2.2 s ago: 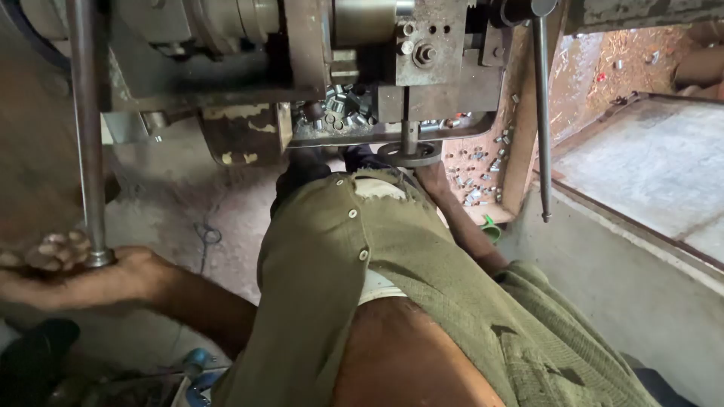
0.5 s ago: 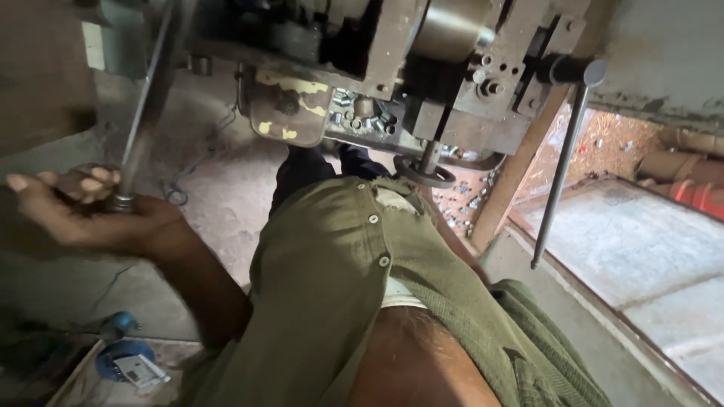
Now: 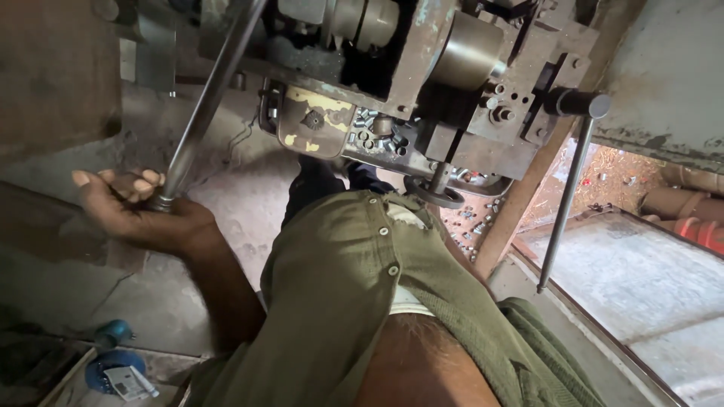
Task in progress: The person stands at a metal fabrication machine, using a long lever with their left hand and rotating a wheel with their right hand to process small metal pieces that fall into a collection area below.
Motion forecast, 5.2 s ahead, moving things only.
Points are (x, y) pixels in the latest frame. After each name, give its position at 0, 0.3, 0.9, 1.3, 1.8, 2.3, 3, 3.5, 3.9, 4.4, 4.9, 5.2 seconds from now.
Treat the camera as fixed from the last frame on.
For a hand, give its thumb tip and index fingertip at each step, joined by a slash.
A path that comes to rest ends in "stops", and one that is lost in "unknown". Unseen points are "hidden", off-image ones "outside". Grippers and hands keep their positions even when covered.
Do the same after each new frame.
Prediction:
long steel lever: (209, 102) (208, 102) (200, 74) (182, 58) (182, 23) (161, 25) (162, 31) (152, 36) (147, 25) (156, 34) (154, 34) (167, 41)
metal handwheel: (434, 192) (435, 192) (430, 198) (421, 202) (424, 203) (427, 203) (433, 201) (425, 205) (428, 199) (432, 203) (429, 204) (429, 209)
left hand: (85, 187)/(104, 172) (82, 186)/(111, 176) (127, 175)/(82, 186) (110, 179)/(47, 174) (120, 194)/(30, 166) outside/(21, 170) outside/(26, 159) outside/(10, 169) outside/(16, 164) outside/(14, 168) outside/(11, 160) outside/(6, 152)
right hand: (410, 185)/(415, 173) (409, 188)/(414, 175) (410, 188)/(413, 176) (395, 192)/(402, 186) (388, 195)/(393, 191) (422, 225)/(413, 225) (431, 226)/(420, 231) (419, 205)/(418, 201) (451, 212)/(424, 218) (478, 219)/(438, 225) (483, 218)/(447, 230) (480, 221)/(444, 232)

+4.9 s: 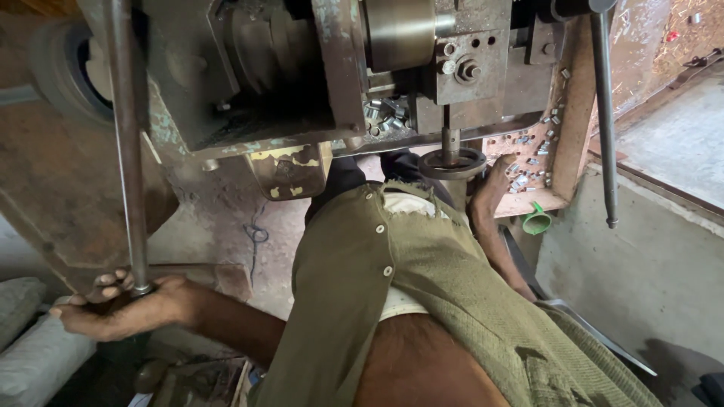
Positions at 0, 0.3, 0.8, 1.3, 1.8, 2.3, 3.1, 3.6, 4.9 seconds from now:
long steel lever: (129, 147) (142, 146) (183, 141) (102, 181) (146, 146) (121, 147) (125, 144) (123, 146) (135, 146)
metal handwheel: (451, 164) (455, 168) (468, 176) (432, 149) (448, 163) (449, 164) (447, 167) (447, 164) (449, 161)
left hand: (64, 318)/(86, 295) (67, 314)/(82, 290) (84, 276)/(102, 251) (101, 330)/(53, 344) (135, 288)/(100, 300) (51, 321)/(78, 296) (54, 318)/(61, 291) (49, 319)/(67, 296) (70, 313)/(70, 291)
right hand: (516, 158)/(483, 182) (515, 161)/(482, 184) (484, 186)/(480, 183) (452, 168)/(444, 178) (442, 170)/(436, 170) (449, 191)/(438, 195) (500, 158)/(469, 186) (501, 151)/(471, 177) (416, 181)/(407, 174)

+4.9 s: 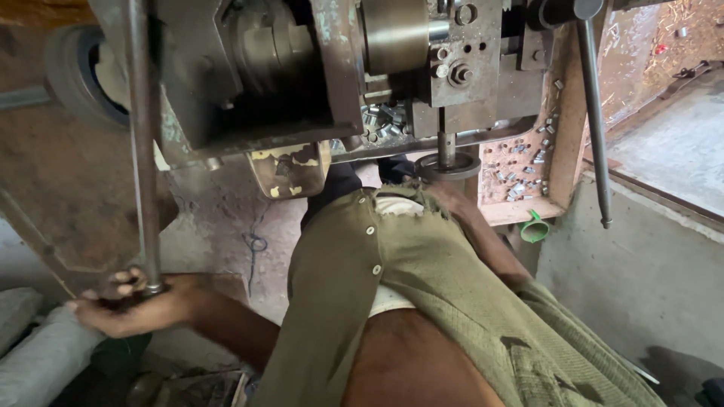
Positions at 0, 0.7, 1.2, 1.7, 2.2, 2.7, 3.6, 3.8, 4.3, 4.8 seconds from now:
long steel lever: (143, 147) (128, 145) (129, 148) (139, 160) (137, 154) (122, 150) stops
left hand: (74, 310)/(74, 289) (54, 318)/(66, 287) (58, 319)/(65, 286) (73, 318)/(49, 289) (116, 296)/(75, 302) (49, 323)/(70, 294) (49, 319)/(61, 288) (50, 321)/(61, 288) (60, 314)/(59, 288) (51, 320)/(66, 291)
right hand: (415, 184)/(406, 178) (469, 167)/(452, 180) (498, 156)/(473, 183) (420, 183)/(414, 165) (421, 174)/(414, 167) (449, 188)/(440, 178) (492, 159)/(465, 188) (481, 158)/(457, 183) (460, 183)/(452, 187) (430, 173)/(424, 167)

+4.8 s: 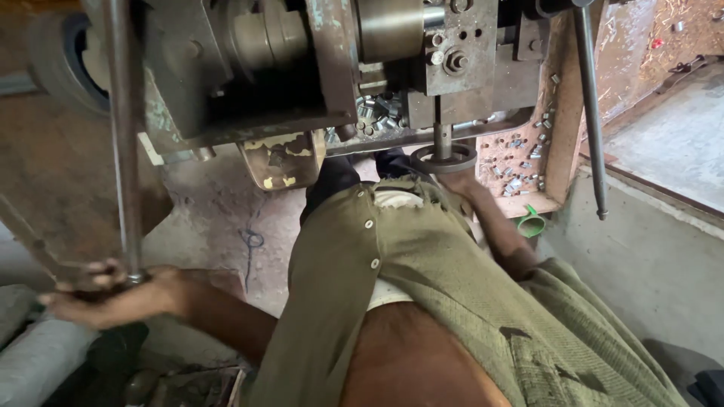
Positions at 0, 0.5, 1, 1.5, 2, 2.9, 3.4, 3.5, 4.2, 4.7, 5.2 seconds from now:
left hand: (51, 311)/(66, 282) (46, 307)/(51, 279) (52, 307)/(54, 277) (54, 310)/(57, 280) (52, 301)/(69, 283) (43, 309)/(59, 282) (49, 312)/(62, 281) (50, 310)/(61, 283) (46, 303)/(65, 278) (83, 299)/(92, 284) (39, 306)/(57, 281)
right hand: (430, 166)/(423, 159) (420, 172)/(419, 165) (494, 148)/(458, 169) (469, 156)/(449, 183) (454, 182)/(444, 192) (416, 174)/(420, 156) (495, 148)/(455, 166) (496, 149)/(461, 174) (406, 178)/(399, 164) (424, 169)/(419, 157) (454, 168)/(450, 163)

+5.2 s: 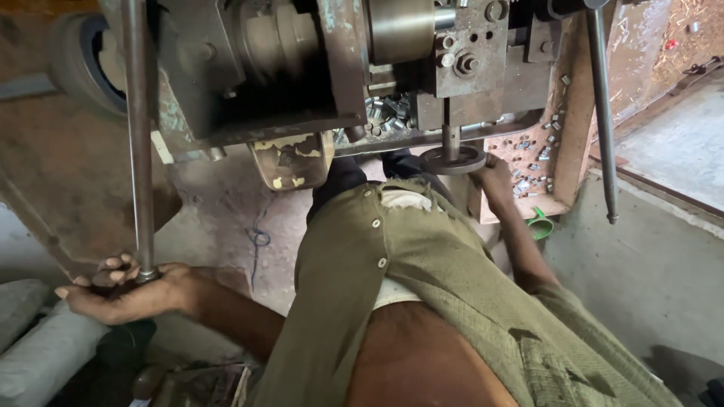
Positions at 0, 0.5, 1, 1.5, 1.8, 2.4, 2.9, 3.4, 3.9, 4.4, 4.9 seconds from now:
long steel lever: (140, 139) (138, 136) (136, 135) (74, 204) (91, 175) (120, 126) (140, 93) (122, 116) (123, 113) (117, 113) (138, 121)
metal handwheel: (452, 159) (452, 158) (452, 157) (423, 165) (408, 164) (430, 168) (469, 163) (447, 155) stops
left hand: (61, 298)/(79, 274) (67, 298)/(89, 275) (71, 302)/(81, 278) (139, 239)/(131, 218) (208, 158)/(210, 143) (232, 121)/(237, 113) (79, 248)/(85, 223) (85, 308)/(76, 288) (51, 305)/(88, 284) (44, 302)/(81, 282) (94, 289)/(62, 294)
right hand: (466, 169)/(462, 164) (503, 147)/(464, 159) (506, 141)/(476, 167) (421, 170)/(417, 164) (380, 184)/(379, 183) (451, 179)/(446, 180) (500, 163)/(471, 186) (499, 146)/(469, 173) (489, 148)/(465, 174) (461, 173)/(457, 179) (437, 165)/(434, 154)

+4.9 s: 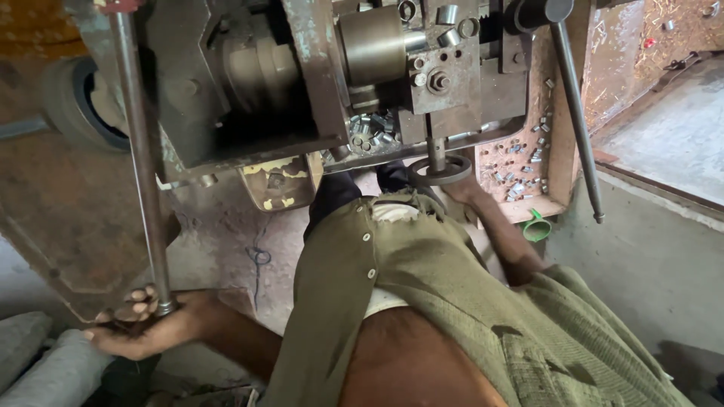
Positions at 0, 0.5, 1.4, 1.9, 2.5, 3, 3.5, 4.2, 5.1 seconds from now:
long steel lever: (141, 158) (129, 161) (134, 170) (136, 171) (130, 169) stops
left hand: (106, 324)/(75, 331) (58, 342)/(86, 315) (71, 343)/(91, 317) (76, 342)/(81, 312) (92, 329)/(62, 337) (62, 342)/(86, 314) (68, 341)/(88, 313) (123, 314)/(71, 323) (60, 347)/(90, 317)
right hand: (433, 176)/(429, 165) (416, 185)/(420, 173) (488, 158)/(459, 172) (461, 173)/(456, 171) (420, 178)/(416, 169) (428, 186)/(422, 183) (488, 156)/(460, 179) (457, 182)/(449, 185) (441, 174)/(439, 170)

